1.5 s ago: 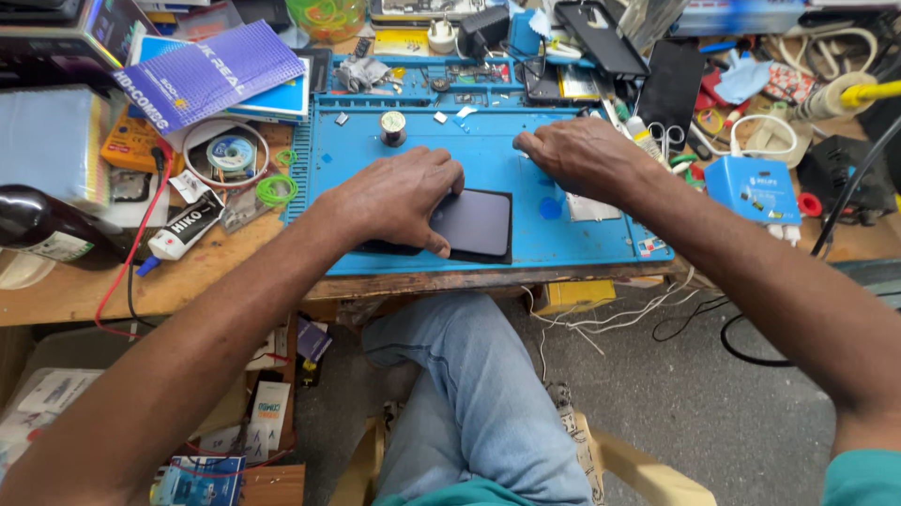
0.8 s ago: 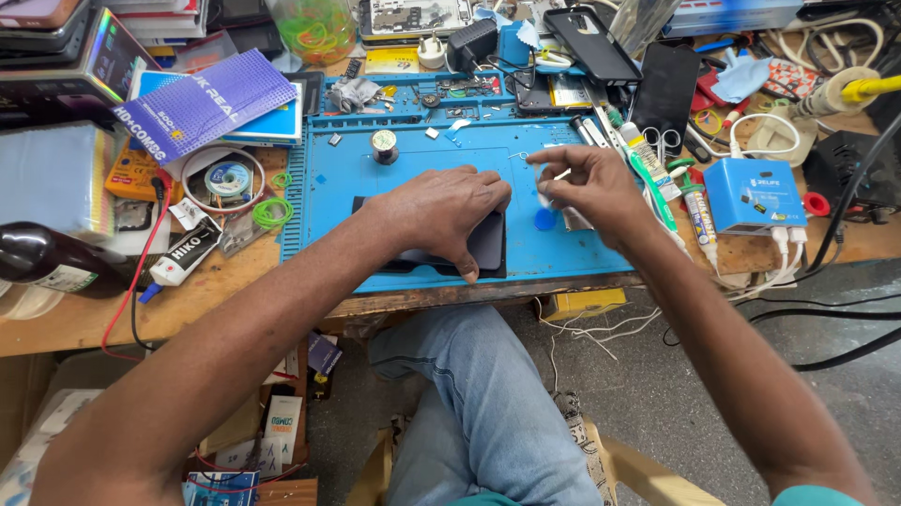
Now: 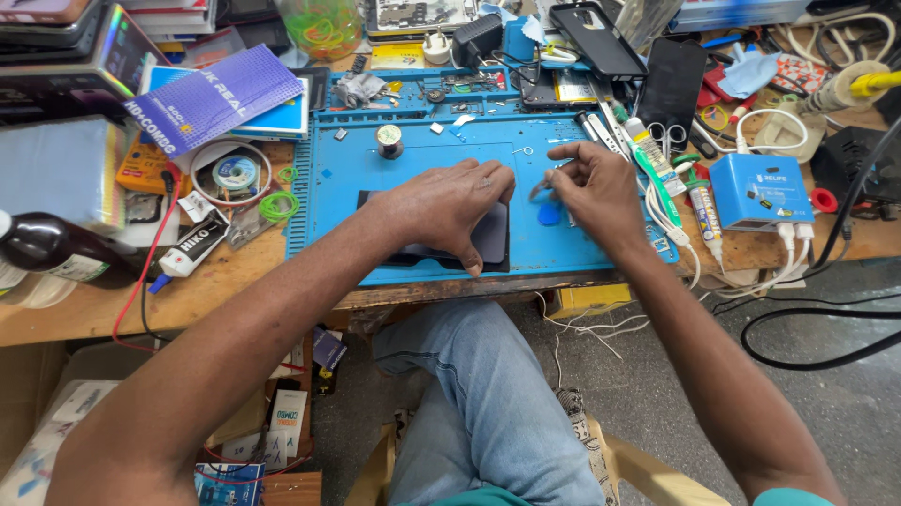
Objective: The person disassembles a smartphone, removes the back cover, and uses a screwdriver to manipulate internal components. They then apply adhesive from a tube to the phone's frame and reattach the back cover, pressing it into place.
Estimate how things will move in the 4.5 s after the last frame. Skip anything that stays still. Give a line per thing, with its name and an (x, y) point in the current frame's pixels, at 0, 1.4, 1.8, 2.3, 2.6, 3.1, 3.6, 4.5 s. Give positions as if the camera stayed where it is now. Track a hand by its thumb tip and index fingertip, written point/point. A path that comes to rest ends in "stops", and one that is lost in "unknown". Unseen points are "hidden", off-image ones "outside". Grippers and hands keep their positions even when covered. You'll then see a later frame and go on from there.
black and white adhesive tube: (196, 243) (196, 243) (175, 233) (430, 383) (427, 388) (445, 379) (469, 168) (443, 176)
small blue tube cap: (159, 284) (159, 284) (282, 365) (417, 455) (407, 429) (391, 388) (333, 351) (214, 278)
smartphone: (476, 235) (446, 223) stops
left hand: (468, 275)/(501, 201) (200, 164)/(195, 140) (171, 291)/(145, 261) (439, 423)/(434, 406) (408, 421)/(405, 397) (397, 411)/(384, 388) (341, 241)/(314, 185) (413, 260)/(375, 148)
right hand: (545, 177)/(545, 161) (585, 198)/(568, 186) (570, 230)/(567, 208) (436, 347)/(436, 302) (446, 401)/(446, 328) (452, 399)/(447, 356) (461, 174)/(457, 153) (438, 179)/(440, 162)

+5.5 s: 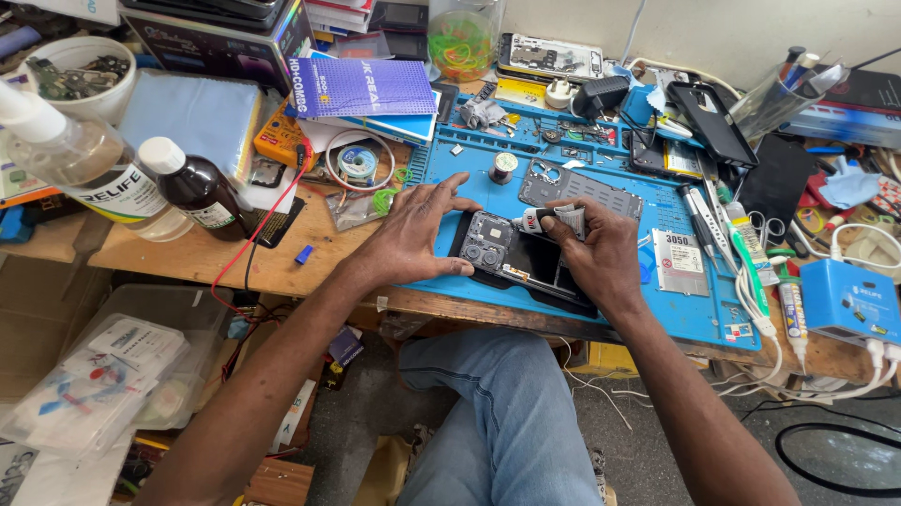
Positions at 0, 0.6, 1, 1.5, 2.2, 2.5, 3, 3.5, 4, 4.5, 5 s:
black and white adhesive tube: (550, 221) (567, 226) (581, 231) (598, 238) (605, 244) (611, 246) (612, 251) (627, 255) (636, 262) (631, 285) (629, 304)
left hand: (471, 279)/(464, 174) (468, 279)/(460, 175) (464, 278)/(460, 173) (463, 276)/(461, 176) (459, 278)/(461, 184) (458, 280)/(463, 192) (457, 277)/(464, 180) (455, 280)/(466, 198) stops
right hand: (546, 221)/(547, 207) (560, 228)/(563, 214) (574, 233)/(577, 219) (590, 241)/(593, 228) (596, 249)/(599, 236) (605, 247)/(607, 233) (606, 253)/(611, 237) (619, 256)/(623, 243) (627, 267)/(631, 249) (629, 296)/(633, 270) (630, 313)/(634, 290)

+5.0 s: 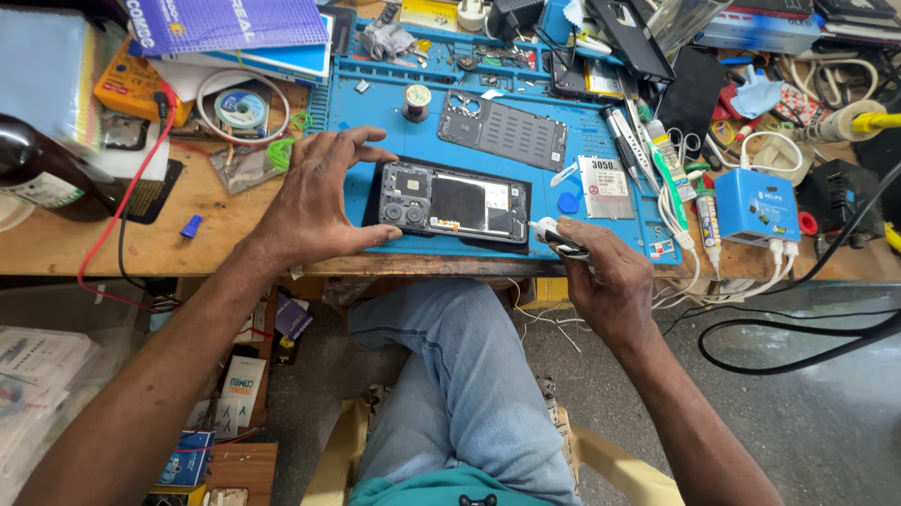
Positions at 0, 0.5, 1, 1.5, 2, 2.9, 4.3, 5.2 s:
black and white adhesive tube: (560, 238) (561, 252) (553, 234) (439, 176) (433, 177) (436, 196) (452, 220) (475, 223)
left hand: (394, 236)/(379, 135) (396, 235)/(381, 135) (396, 241)/(393, 135) (393, 233)/(397, 133) (397, 232)/(399, 133) (395, 228)/(400, 136) (393, 227)/(399, 140) (383, 229)/(394, 143)
right hand: (562, 246)/(563, 223) (565, 261)/(563, 237) (542, 238)/(546, 215) (429, 179)/(435, 159) (424, 183)/(430, 161) (428, 204)/(429, 181) (444, 226)/(446, 203) (469, 230)/(471, 207)

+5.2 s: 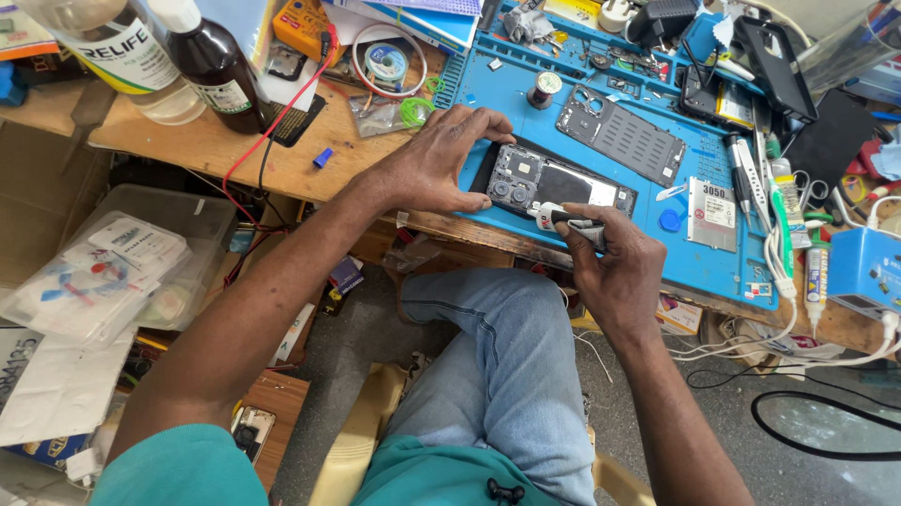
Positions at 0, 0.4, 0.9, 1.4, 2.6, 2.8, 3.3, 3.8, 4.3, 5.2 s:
black and white adhesive tube: (567, 222) (589, 231) (594, 237) (608, 242) (646, 262) (652, 266) (653, 256) (646, 178) (621, 175) (586, 158)
right hand: (559, 227)/(568, 206) (580, 232)/(588, 213) (586, 240)/(597, 220) (601, 247)/(611, 226) (639, 264)/(651, 248) (643, 270)/(656, 252) (646, 266)/(655, 243) (635, 180)/(643, 164) (612, 179)/(618, 165) (579, 160)/(583, 144)

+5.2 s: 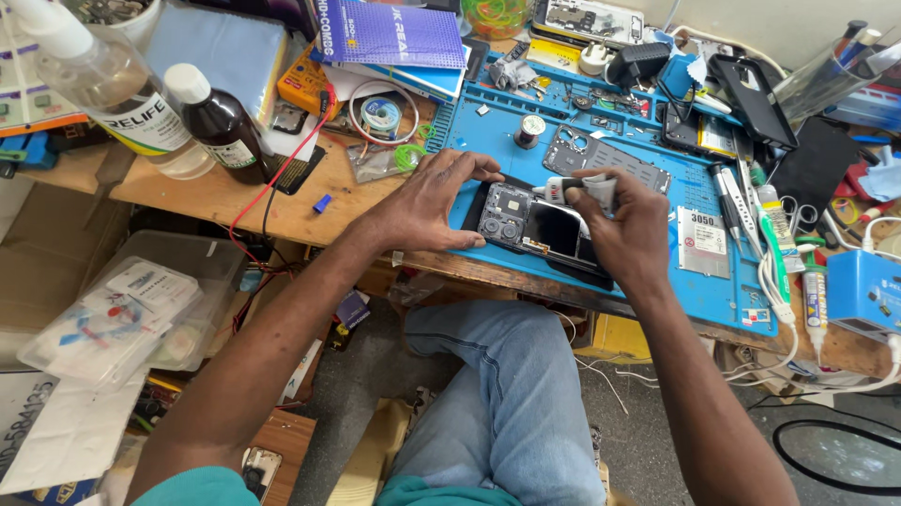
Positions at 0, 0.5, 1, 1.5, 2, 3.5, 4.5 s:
black and white adhesive tube: (577, 191) (566, 192) (571, 194) (659, 205) (554, 286) (511, 297) (513, 300)
small blue tube cap: (322, 204) (322, 204) (322, 204) (322, 204) hidden (448, 271) (452, 274)
left hand: (474, 248)/(493, 168) (474, 251)/(494, 170) (474, 250)/(495, 170) (448, 199)/(447, 143) (382, 218)/(393, 220) (431, 269)/(439, 268) (437, 270)/(443, 266)
right hand: (571, 194)/(574, 179) (558, 195)/(565, 180) (562, 194)/(569, 182) (664, 209)/(662, 199) (554, 298)/(550, 265) (507, 305)/(506, 277) (513, 308)/(510, 279)

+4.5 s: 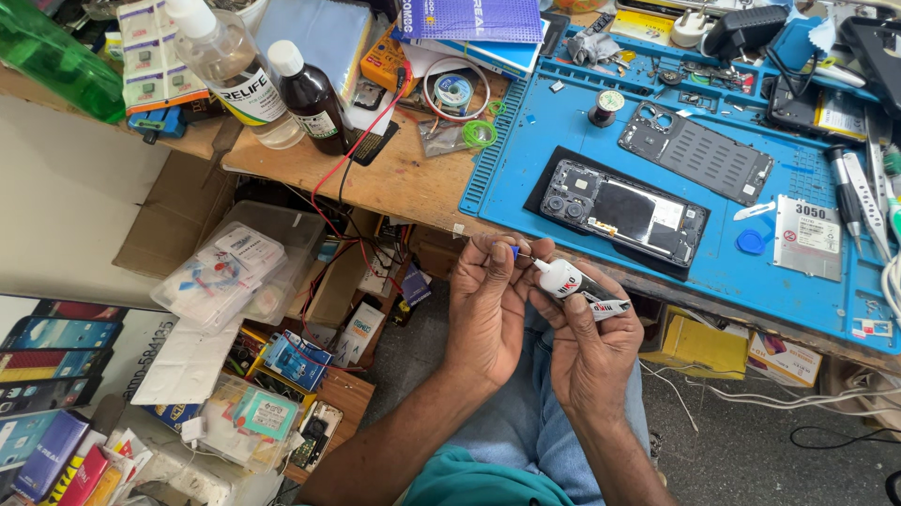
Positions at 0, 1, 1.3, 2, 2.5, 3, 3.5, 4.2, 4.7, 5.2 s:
black and white adhesive tube: (577, 287) (582, 294) (580, 283) (463, 210) (418, 122) (411, 128) stops
small blue tube cap: (514, 252) (525, 262) (525, 265) (424, 230) (397, 188) (368, 141) stops
smartphone: (624, 212) (624, 212) (624, 212) (624, 212) (624, 212) (624, 212) (624, 212) (607, 210) (615, 212) (577, 307)
dark phone back cover: (695, 153) (695, 153) (695, 153) (695, 153) (693, 142) (632, 168) (615, 199) (608, 208) (615, 212) (579, 307)
left hand: (500, 249)/(507, 246) (511, 258)/(514, 250) (521, 271)/(530, 247) (453, 237)/(450, 197) (418, 150)/(403, 100) (579, 145)/(589, 125) (533, 164)/(545, 134) (548, 206)/(562, 179) (523, 226)/(521, 175) (550, 293)/(564, 267)
right hand: (576, 296)/(575, 266) (566, 306)/(586, 269) (566, 291)/(575, 257) (529, 246)/(554, 166) (708, 178)/(729, 109) (660, 224)/(636, 164) (624, 248)/(615, 194) (624, 264)/(614, 211) (625, 261)/(635, 205) (599, 288)/(639, 231)

